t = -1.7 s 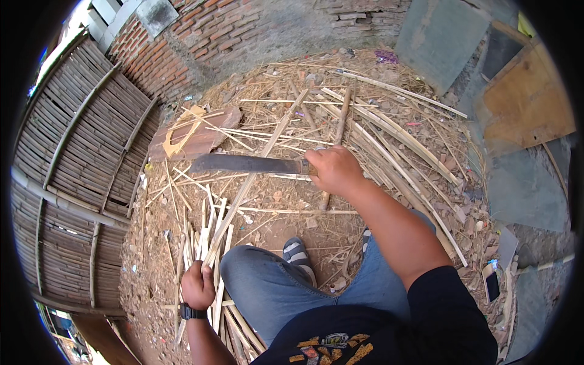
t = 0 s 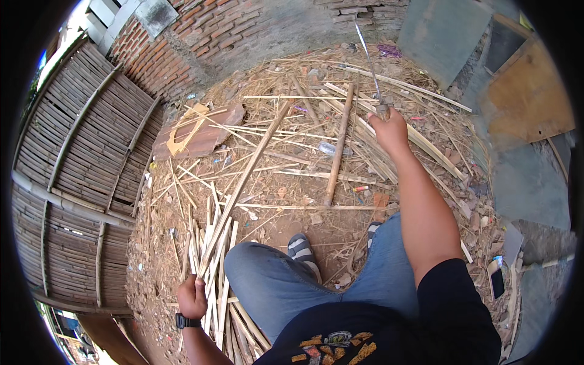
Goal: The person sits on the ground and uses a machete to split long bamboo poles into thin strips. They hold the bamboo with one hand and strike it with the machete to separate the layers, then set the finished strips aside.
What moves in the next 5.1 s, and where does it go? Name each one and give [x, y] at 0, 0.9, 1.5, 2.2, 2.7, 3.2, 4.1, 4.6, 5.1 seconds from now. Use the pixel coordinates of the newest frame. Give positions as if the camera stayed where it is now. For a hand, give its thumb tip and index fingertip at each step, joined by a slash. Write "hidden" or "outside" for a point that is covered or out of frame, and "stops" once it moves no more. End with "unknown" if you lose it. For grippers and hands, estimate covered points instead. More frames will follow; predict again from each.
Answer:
machete with wooden handle: [372, 73] [254, 185] [263, 178] [254, 195] [288, 131] [275, 133] [256, 173] [258, 167] [255, 166]
long split bamboo slat: [239, 187] [255, 175] [254, 175] [254, 185] [254, 196] [247, 196] [245, 186] [241, 184] [250, 184]
left hand: [199, 278]/[199, 287] [205, 276]/[201, 273] [209, 272]/[206, 277] [211, 274]/[211, 284] [211, 276]/[212, 285] [205, 278]/[206, 286] [200, 277]/[197, 280] [200, 279]/[197, 276] [206, 280]/[207, 287]
right hand: [368, 115]/[377, 112] [318, 172]/[316, 157] [324, 161]/[324, 151] [313, 173]/[311, 164] [335, 159]/[335, 145] [331, 157]/[329, 144] [323, 171]/[321, 156] [322, 171]/[318, 152] [320, 173]/[314, 154]

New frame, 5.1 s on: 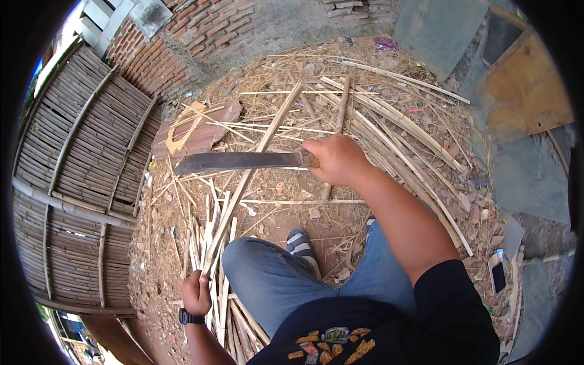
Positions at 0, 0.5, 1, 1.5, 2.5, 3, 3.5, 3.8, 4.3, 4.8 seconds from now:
machete with wooden handle: [249, 161] [276, 112] [279, 114] [300, 96] [286, 102] [305, 92] [320, 85] [281, 94] [250, 146] [244, 171]
long split bamboo slat: [245, 180] [250, 183] [250, 184] [241, 189] [245, 183] [252, 189] [233, 169] [255, 168] [241, 164] [232, 159]
left hand: [204, 276]/[206, 283] [207, 274]/[211, 286] [207, 272]/[206, 275] [204, 271]/[195, 267] [205, 271]/[203, 274] [207, 275]/[204, 272] [203, 271]/[205, 277] [213, 265]/[216, 275] [219, 259]/[213, 266] [226, 261]/[216, 264]
right hand: [314, 166]/[308, 148] [322, 148]/[320, 130] [326, 150]/[325, 136] [329, 136]/[335, 122] [325, 142]/[326, 126] [332, 136]/[337, 119] [343, 127]/[352, 113] [321, 139]/[328, 124] [304, 170]/[300, 153] [304, 180]/[299, 165]

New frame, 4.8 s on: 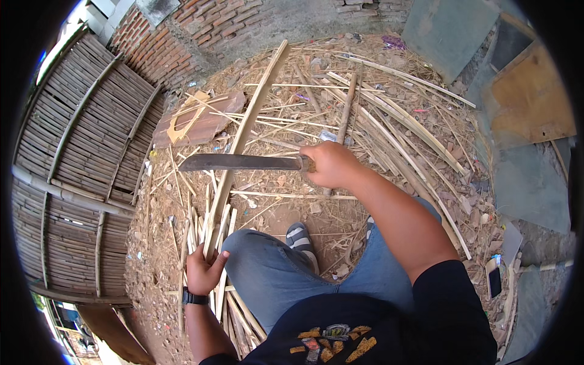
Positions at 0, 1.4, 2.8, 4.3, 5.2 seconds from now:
machete with wooden handle: [248, 162] [278, 125] [285, 104] [261, 147] [275, 116]
long split bamboo slat: [236, 150] [263, 181] [253, 164] [260, 166] [268, 167]
left hand: [226, 253]/[216, 257] [236, 268]/[220, 268] [211, 260]/[204, 260] [215, 264]/[214, 274] [219, 264]/[223, 277]
right hand: [310, 174]/[305, 159] [325, 156]/[324, 139] [342, 141]/[339, 121] [327, 158]/[324, 143] [338, 144]/[333, 126]

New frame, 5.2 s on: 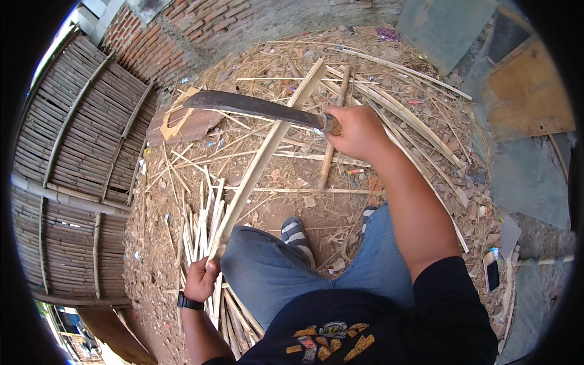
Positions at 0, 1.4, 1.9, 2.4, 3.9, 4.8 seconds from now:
machete with wooden handle: [265, 109] [249, 146] [338, 72] [326, 60] [393, 78] [336, 116]
long split bamboo slat: [259, 162] [254, 165] [227, 139] [269, 130] [308, 135] [188, 165]
left hand: [213, 262]/[217, 274] [215, 261]/[216, 271] [201, 253]/[209, 266] [221, 214]/[226, 232] [206, 219]/[223, 230] [106, 167]/[141, 149]
right hand: [330, 136]/[325, 118] [315, 152]/[312, 136] [349, 116]/[358, 107] [322, 115]/[325, 118] [356, 88]/[358, 92] [330, 139]/[340, 145]

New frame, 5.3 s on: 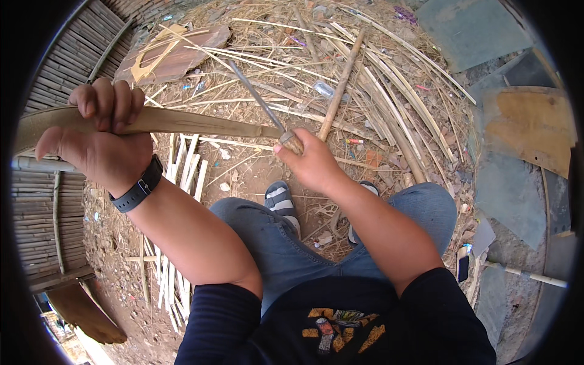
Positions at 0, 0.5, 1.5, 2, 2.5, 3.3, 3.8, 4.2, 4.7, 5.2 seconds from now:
machete with wooden handle: [265, 107] [266, 124] [292, 139] [266, 134] [199, 134] [264, 141] [267, 148] [263, 137] [274, 147] [299, 154]
long split bamboo slat: [173, 121] [179, 122] [180, 125] [179, 129] [177, 131] [177, 135] stops
left hand: [28, 163]/[95, 103] [32, 151]/[86, 109] [31, 138]/[79, 106] [41, 136]/[76, 121] [39, 140]/[78, 120] [24, 161]/[61, 133] stops
right hand: [277, 148]/[291, 135] [280, 166]/[286, 155] [303, 173]/[306, 165] [277, 173]/[281, 161] [251, 178]/[252, 161] [282, 181]/[287, 168] [290, 185]/[296, 174] [280, 180]/[286, 168] [292, 185]/[297, 176] [303, 186]/[308, 180]

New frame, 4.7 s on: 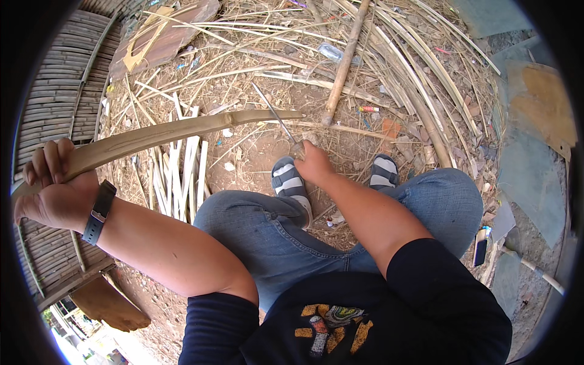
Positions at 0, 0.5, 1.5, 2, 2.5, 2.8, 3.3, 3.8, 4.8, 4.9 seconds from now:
machete with wooden handle: [278, 120] [308, 125] [288, 117] [237, 102] [193, 117] [219, 125] [284, 113] [258, 108] [195, 108] [173, 122]
right hand: [300, 161]/[306, 150] [313, 161]/[319, 153] [300, 152]/[307, 143] [271, 152]/[275, 135] [244, 162]/[246, 144] [257, 168]/[259, 150] [294, 154]/[302, 142] [280, 154]/[284, 139] [234, 162]/[240, 145] [230, 168]/[233, 148]

